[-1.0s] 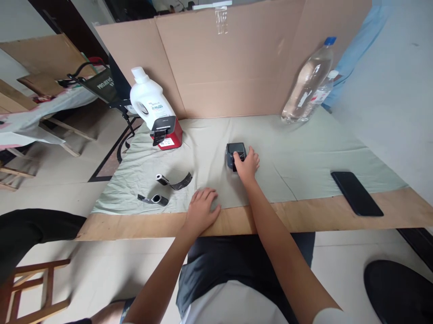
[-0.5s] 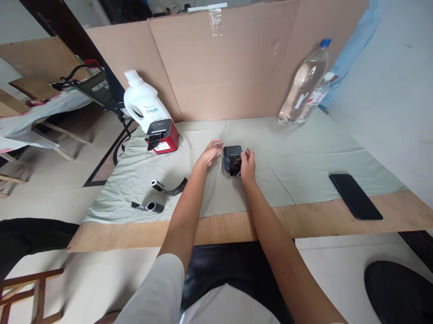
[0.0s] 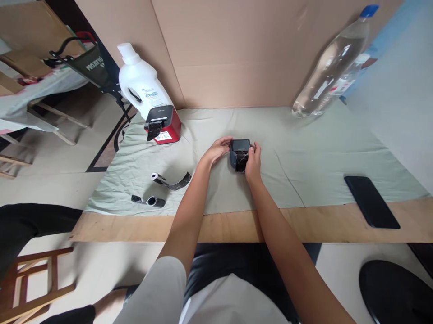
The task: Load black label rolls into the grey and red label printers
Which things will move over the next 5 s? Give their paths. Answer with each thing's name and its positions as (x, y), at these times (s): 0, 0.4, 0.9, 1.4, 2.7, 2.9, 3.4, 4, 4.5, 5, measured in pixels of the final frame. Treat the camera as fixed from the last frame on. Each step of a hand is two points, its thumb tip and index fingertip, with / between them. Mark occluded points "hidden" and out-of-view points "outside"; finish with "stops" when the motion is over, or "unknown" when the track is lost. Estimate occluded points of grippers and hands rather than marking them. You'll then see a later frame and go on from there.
left hand: (230, 151)/(235, 138) (230, 151)/(235, 138) (229, 151)/(234, 138) (229, 152)/(234, 137) (231, 146)/(234, 135) (231, 146)/(234, 135) (229, 135)/(232, 144) (231, 137)/(235, 141) (247, 147)/(248, 145) (245, 149)/(246, 146)

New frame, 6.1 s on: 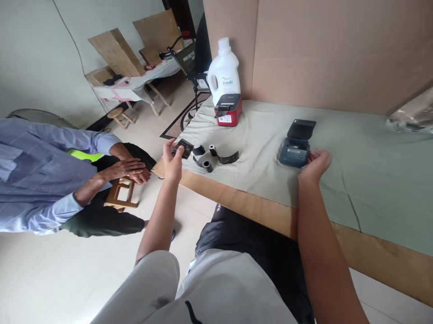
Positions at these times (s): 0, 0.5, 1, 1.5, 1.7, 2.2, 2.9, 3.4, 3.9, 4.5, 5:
black label roll with long tail: (214, 151) (214, 151) (214, 151) (214, 151) (214, 151) (220, 153) (273, 134) (277, 156) (272, 153) (289, 145) (299, 146)
black label roll with short tail: (182, 148) (205, 163) (208, 166) (214, 163) stops
left hand: (183, 144)/(176, 140) (214, 161)/(208, 156) (213, 161)/(209, 162) (222, 162)/(214, 161) (213, 152)/(209, 149) (217, 152)/(218, 149) (266, 126)/(268, 129) (283, 140)/(276, 147) (264, 135)/(272, 142) (284, 148)/(284, 143) (294, 167)/(295, 151)
right hand: (323, 154)/(319, 150) (321, 154)/(318, 152) (320, 154)/(317, 151) (320, 154)/(317, 152) (319, 153)/(317, 152) (320, 151)/(317, 152) (315, 144)/(307, 143) (289, 147)/(287, 148) (274, 155)/(275, 148) (292, 148)/(292, 141) (302, 142)/(300, 139)

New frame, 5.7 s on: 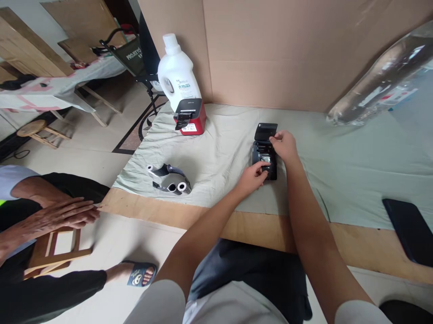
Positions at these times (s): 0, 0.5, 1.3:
grey label printer: (264, 151) (264, 158) (264, 170)
left hand: (266, 172)/(271, 166) (263, 174)/(270, 174) (256, 170)/(254, 153)
right hand: (271, 139)/(272, 138) (269, 148)/(273, 142) (275, 150)/(270, 147)

